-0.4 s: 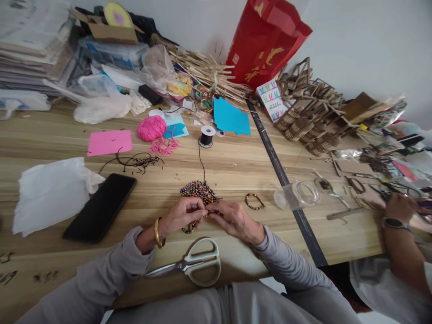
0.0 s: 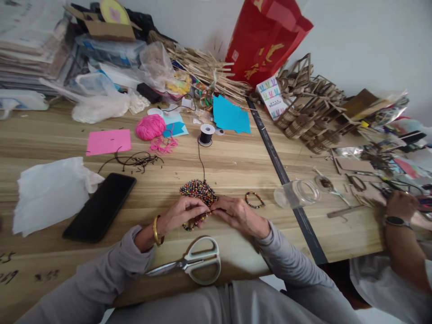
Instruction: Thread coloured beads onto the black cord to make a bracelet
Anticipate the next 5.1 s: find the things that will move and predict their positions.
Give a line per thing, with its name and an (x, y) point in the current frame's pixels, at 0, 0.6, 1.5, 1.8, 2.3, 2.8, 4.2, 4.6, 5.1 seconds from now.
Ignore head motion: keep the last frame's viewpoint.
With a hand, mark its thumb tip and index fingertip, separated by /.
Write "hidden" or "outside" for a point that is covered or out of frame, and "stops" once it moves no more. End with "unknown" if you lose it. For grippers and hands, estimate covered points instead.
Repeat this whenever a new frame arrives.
black cord strung with coloured beads: (206, 216) (218, 223) (218, 220) (215, 218) stops
left hand: (209, 210)/(207, 215) (205, 218)/(210, 218) (211, 224)/(218, 226) (210, 224)/(216, 225) (210, 219)/(217, 218) (213, 219)/(218, 220) (208, 220)/(217, 223) (206, 218)/(216, 225) (206, 221)/(217, 228)
right hand: (214, 213)/(210, 214) (225, 218)/(225, 223) (225, 217)/(224, 219) (221, 213)/(219, 215) (218, 209)/(216, 211) stops

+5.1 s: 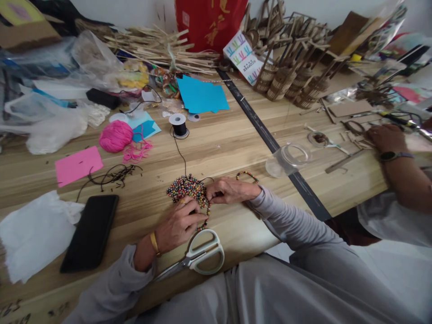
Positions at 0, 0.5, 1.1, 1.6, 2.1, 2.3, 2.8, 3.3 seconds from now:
left hand: (198, 217)/(210, 220) (198, 217)/(210, 220) (198, 220)/(209, 224) (197, 220)/(206, 226) (197, 223)/(207, 228) (199, 224)/(206, 228) (197, 227)/(202, 232) (193, 224)/(203, 231)

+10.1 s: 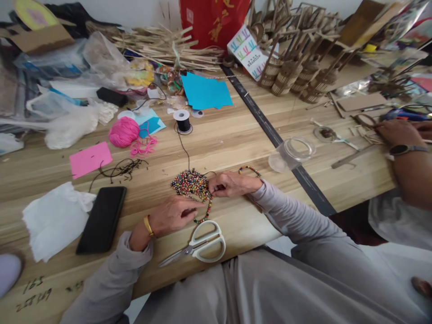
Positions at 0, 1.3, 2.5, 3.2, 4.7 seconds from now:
black cord strung with coloured beads: (210, 203) (212, 202) (215, 185) (216, 187) (221, 184)
left hand: (196, 211)/(207, 207) (204, 198)/(205, 202) (197, 206)/(196, 210) (193, 203)/(192, 207) (193, 204)/(194, 205)
right hand: (215, 194)/(214, 197) (217, 197)/(212, 191) (198, 216)/(194, 205) (209, 224)/(208, 221) (196, 197)/(198, 195)

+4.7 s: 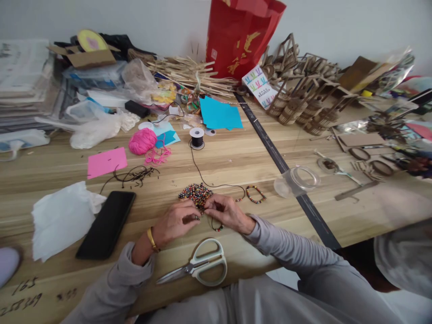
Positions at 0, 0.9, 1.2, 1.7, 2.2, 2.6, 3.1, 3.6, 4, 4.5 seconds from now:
left hand: (199, 219)/(200, 220) (194, 212)/(195, 216) (196, 213)/(197, 217) (197, 214)/(198, 216) (197, 210)/(198, 210) (197, 212)/(198, 211) (198, 213)/(199, 212) (198, 213)/(199, 212) stops

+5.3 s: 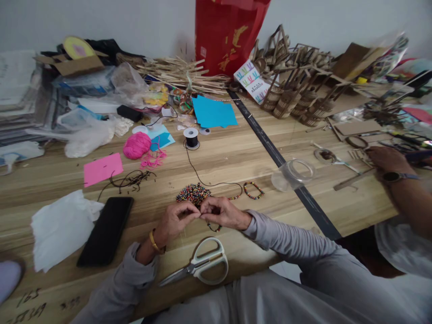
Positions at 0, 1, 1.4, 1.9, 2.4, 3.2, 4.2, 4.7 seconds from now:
right hand: (199, 219)/(202, 216) (201, 213)/(203, 211) (202, 210)/(203, 212) (202, 213)/(203, 214) (202, 212)/(204, 213) (201, 212)/(204, 214) (201, 221)/(203, 219) (201, 222)/(202, 218)

